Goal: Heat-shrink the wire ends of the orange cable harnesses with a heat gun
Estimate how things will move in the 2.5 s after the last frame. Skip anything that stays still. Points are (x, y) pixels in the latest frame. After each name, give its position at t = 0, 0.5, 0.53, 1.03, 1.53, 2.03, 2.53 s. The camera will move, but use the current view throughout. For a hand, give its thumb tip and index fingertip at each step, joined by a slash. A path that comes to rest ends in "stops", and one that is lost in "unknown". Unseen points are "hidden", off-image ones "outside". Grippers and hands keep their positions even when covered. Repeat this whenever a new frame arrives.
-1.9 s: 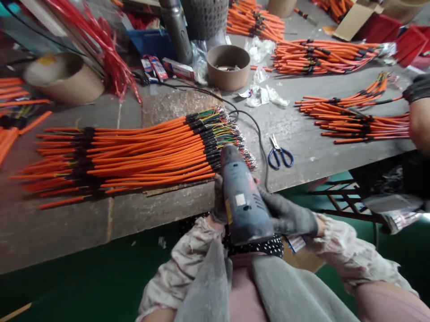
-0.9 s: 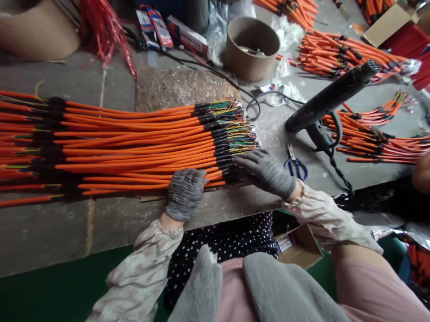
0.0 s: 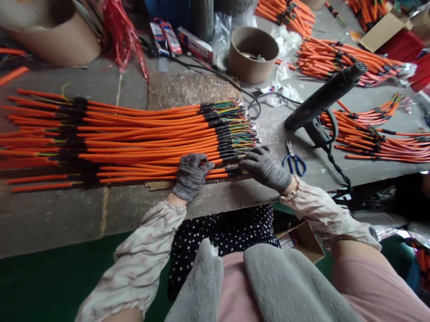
left hand: (208, 166)/(210, 164) (214, 171)/(214, 168) (214, 171)/(215, 168) (213, 170)/(214, 167) (218, 176)/(217, 172) (190, 176)/(196, 168) (189, 165)/(193, 159)
right hand: (239, 166)/(236, 163) (233, 170)/(233, 165) (234, 169)/(234, 165) (238, 163)/(234, 160) (238, 172)/(233, 170) (241, 166)/(232, 158) (228, 128)/(224, 127)

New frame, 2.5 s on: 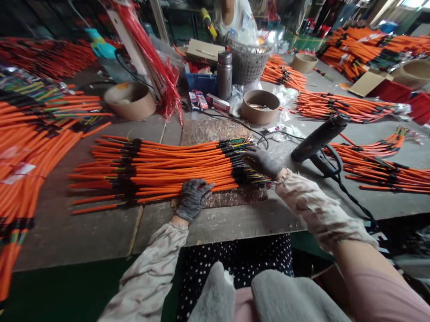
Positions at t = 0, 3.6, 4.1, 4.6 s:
bundle of orange cable harnesses: (176, 170) (166, 142) stops
right hand: (242, 159)/(239, 158) (319, 136)/(324, 138) (251, 65)/(257, 70) (231, 88)/(231, 98)

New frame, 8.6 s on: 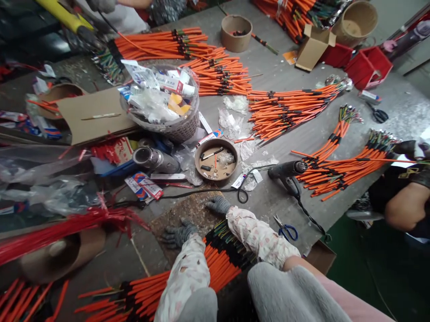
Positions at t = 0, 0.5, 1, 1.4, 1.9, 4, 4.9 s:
bundle of orange cable harnesses: (165, 284) (165, 284) (185, 290) (186, 288) (188, 288) (202, 288) (200, 283)
right hand: (204, 203)/(211, 208) (247, 211)/(252, 218) (267, 229)/(266, 227) (265, 224)/(260, 216) (244, 285)/(246, 279) (224, 280)/(208, 274) (232, 222)/(235, 221)

